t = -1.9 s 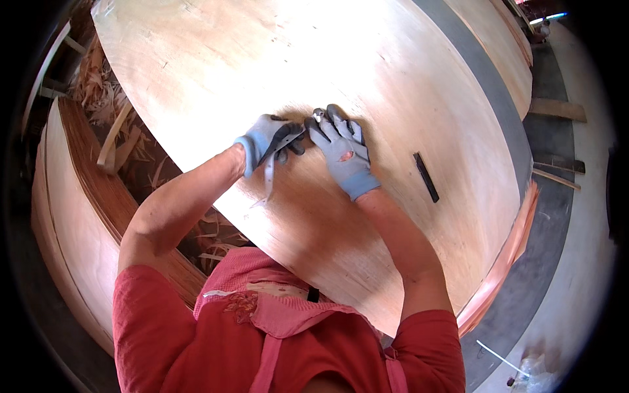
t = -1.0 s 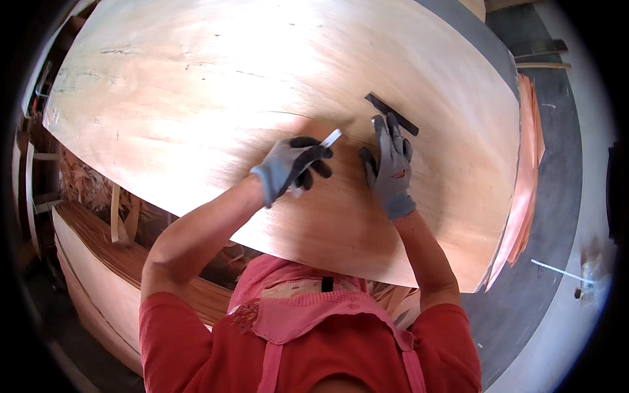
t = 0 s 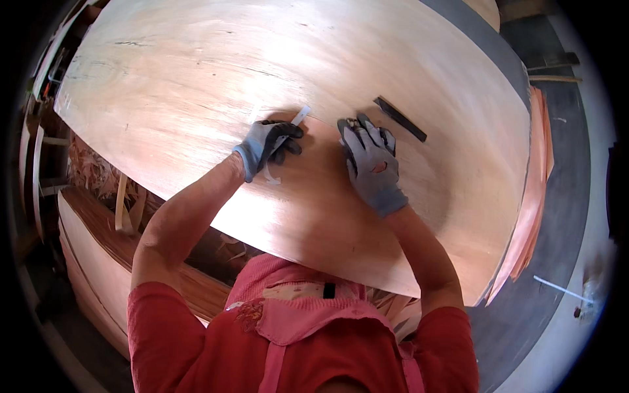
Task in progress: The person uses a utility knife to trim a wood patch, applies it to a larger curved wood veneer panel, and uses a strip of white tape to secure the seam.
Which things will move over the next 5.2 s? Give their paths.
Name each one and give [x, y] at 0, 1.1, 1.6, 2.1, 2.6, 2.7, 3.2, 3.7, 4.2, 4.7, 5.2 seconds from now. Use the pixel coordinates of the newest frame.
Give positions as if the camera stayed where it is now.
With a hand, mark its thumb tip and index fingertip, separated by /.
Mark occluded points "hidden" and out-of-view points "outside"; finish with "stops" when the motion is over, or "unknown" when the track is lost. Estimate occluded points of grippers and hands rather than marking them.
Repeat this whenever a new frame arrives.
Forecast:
white tape strip: [298, 118] [259, 86] [265, 86] [260, 98] [215, 58] [215, 58] [209, 68] [139, 97] [137, 112] [137, 110] [208, 100]
left hand: [295, 126]/[302, 133] [265, 81]/[269, 86] [268, 89]/[267, 99] [264, 90]/[265, 100] [218, 62]/[223, 67] [218, 61]/[223, 67] [214, 70]/[220, 78] [142, 111]/[137, 98] [147, 123]/[134, 109] [147, 123]/[134, 110] [206, 103]/[213, 113]
right hand: [351, 150]/[339, 124] [315, 112]/[302, 84] [301, 87]/[287, 60] [296, 87]/[278, 62] [291, 91]/[273, 79] [278, 80]/[260, 63] [240, 68]/[219, 57] [246, 68]/[219, 67] [239, 69]/[217, 64] [240, 67]/[222, 58] [227, 125]/[225, 96]

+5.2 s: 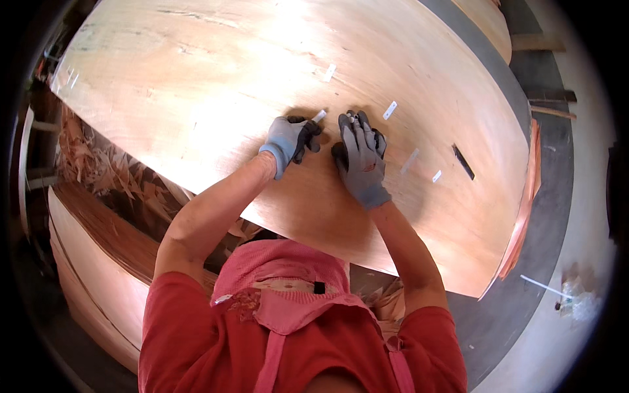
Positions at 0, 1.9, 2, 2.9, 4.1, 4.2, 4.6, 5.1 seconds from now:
white tape strip: [318, 117] [306, 140] stops
long wood veneer strip: hidden hidden hidden [140, 202] [178, 186] [167, 184] [133, 210] [81, 278]
left hand: [318, 121]/[320, 132] [253, 150]/[242, 111] [253, 150]/[243, 111] [171, 301]/[158, 304] [196, 225]/[196, 225] [192, 224]/[188, 224] [147, 244]/[137, 241] [70, 318]/[66, 315]
right hand: [340, 150]/[345, 120] [485, 165]/[479, 150] [481, 162]/[473, 148] [192, 96]/[173, 84] [181, 95]/[179, 75] [190, 94]/[183, 79] [201, 101]/[184, 95] [202, 104]/[187, 93]

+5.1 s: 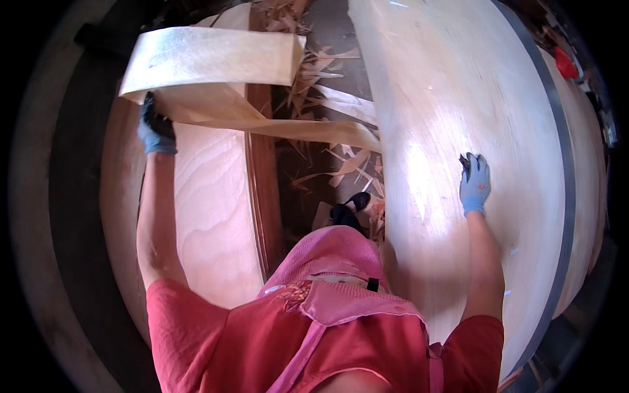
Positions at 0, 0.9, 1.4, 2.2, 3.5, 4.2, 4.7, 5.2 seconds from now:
long wood veneer strip: [211, 98] [223, 119] [232, 58] outside [556, 111] [516, 154] [511, 139] [493, 158]
left hand: [149, 100]/[147, 90] [177, 62]/[183, 54] unknown
right hand: [466, 171]/[469, 155] [466, 174]/[470, 156] [456, 188]/[463, 173] [365, 113]/[375, 102] unknown

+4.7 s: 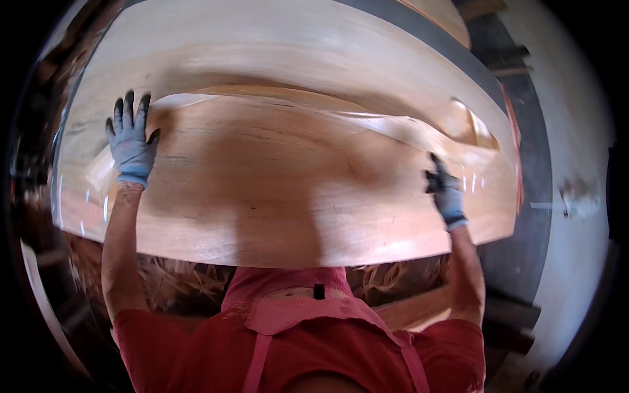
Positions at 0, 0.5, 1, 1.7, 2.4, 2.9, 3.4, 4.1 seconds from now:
long wood veneer strip: [339, 110] [354, 144] [297, 139] [298, 89] [301, 184] [282, 186] [310, 182] [255, 165]
left hand: [151, 127]/[146, 95] [102, 139]/[112, 124] [115, 114]/[122, 101] [128, 80]/[137, 68] [116, 179]/[123, 160] [133, 160]/[139, 132] [132, 146]/[134, 132] [117, 176]/[118, 165]
right hand: [432, 178]/[433, 155] [422, 184]/[425, 177] [446, 175]/[444, 169] [472, 199]/[473, 190] [426, 138]/[425, 120] [410, 133]/[409, 124] [479, 159]/[479, 141] [446, 176]/[446, 171]

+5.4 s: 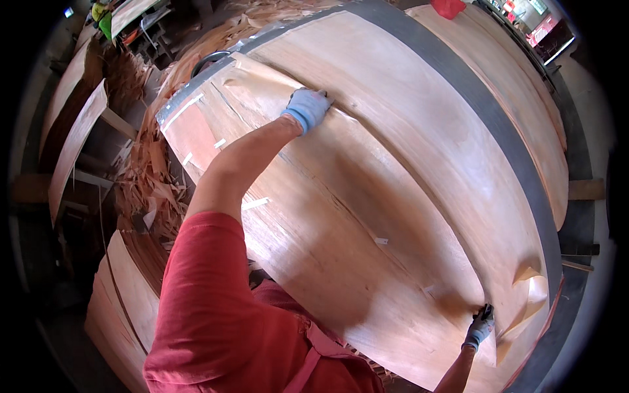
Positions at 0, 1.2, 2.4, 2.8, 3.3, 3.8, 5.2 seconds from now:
long wood veneer strip: [398, 201] [392, 199] [399, 232] [416, 247] [418, 243] [421, 255] [479, 327]
left hand: [325, 107]/[325, 103] [273, 95]/[281, 87] [286, 96]/[279, 74] [281, 94]/[279, 74] [276, 97]/[278, 77] [430, 233]/[448, 216] [443, 284]/[458, 267]
right hand: [484, 308]/[482, 308] [484, 307]/[484, 306] [472, 307]/[479, 301] [476, 303]/[483, 298] [465, 312]/[473, 305] [460, 314]/[465, 308] [518, 368]/[521, 367]

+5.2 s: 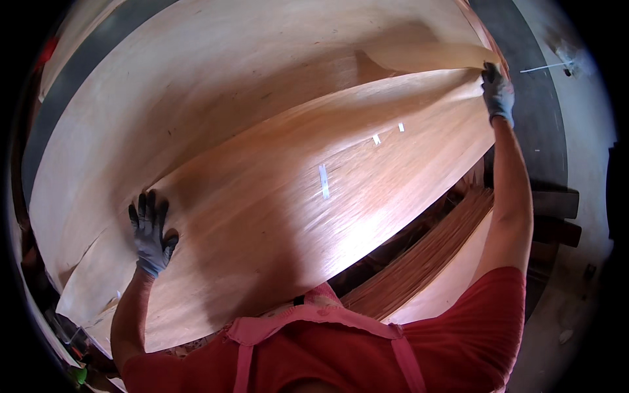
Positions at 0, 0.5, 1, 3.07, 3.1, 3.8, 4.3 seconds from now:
long wood veneer strip: [280, 167] [178, 218] [116, 274] [85, 292] stops
left hand: [175, 229]/[161, 198] [171, 240]/[156, 207] [104, 272]/[88, 262] [75, 305]/[65, 302] [74, 303]/[64, 301] [68, 291]/[63, 290] [67, 289]/[61, 288]
right hand: [482, 67]/[484, 61] [347, 95]/[344, 72] [137, 249]/[128, 242] [108, 263]/[99, 257] [108, 263]/[99, 257] [108, 263]/[97, 256] [102, 270]/[95, 264]

